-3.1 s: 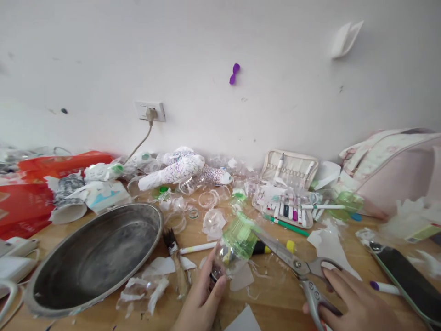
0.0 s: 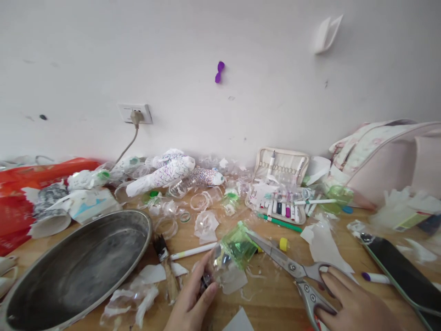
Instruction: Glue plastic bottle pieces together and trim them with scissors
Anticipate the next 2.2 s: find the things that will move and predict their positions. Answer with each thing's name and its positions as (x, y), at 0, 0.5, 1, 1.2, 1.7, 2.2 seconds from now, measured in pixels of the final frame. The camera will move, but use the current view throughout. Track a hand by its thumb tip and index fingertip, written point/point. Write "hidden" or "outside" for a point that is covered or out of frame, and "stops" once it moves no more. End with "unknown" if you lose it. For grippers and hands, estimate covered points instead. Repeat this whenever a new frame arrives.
clear and green plastic bottle assembly: (233, 250) (233, 250) (231, 247) (231, 247) (233, 247) (228, 241)
silver scissors: (295, 269) (294, 272) (292, 272) (293, 270) (291, 253) (305, 241)
left hand: (213, 280)/(214, 253) (215, 279)/(214, 253) (210, 270)/(208, 249) (211, 271)/(208, 250) (215, 272)/(214, 251) (212, 267)/(208, 249)
right hand: (330, 299)/(319, 291) (329, 299)/(315, 287) (326, 300)/(316, 295) (325, 296)/(314, 281) (311, 271)/(312, 273) (309, 259)/(315, 272)

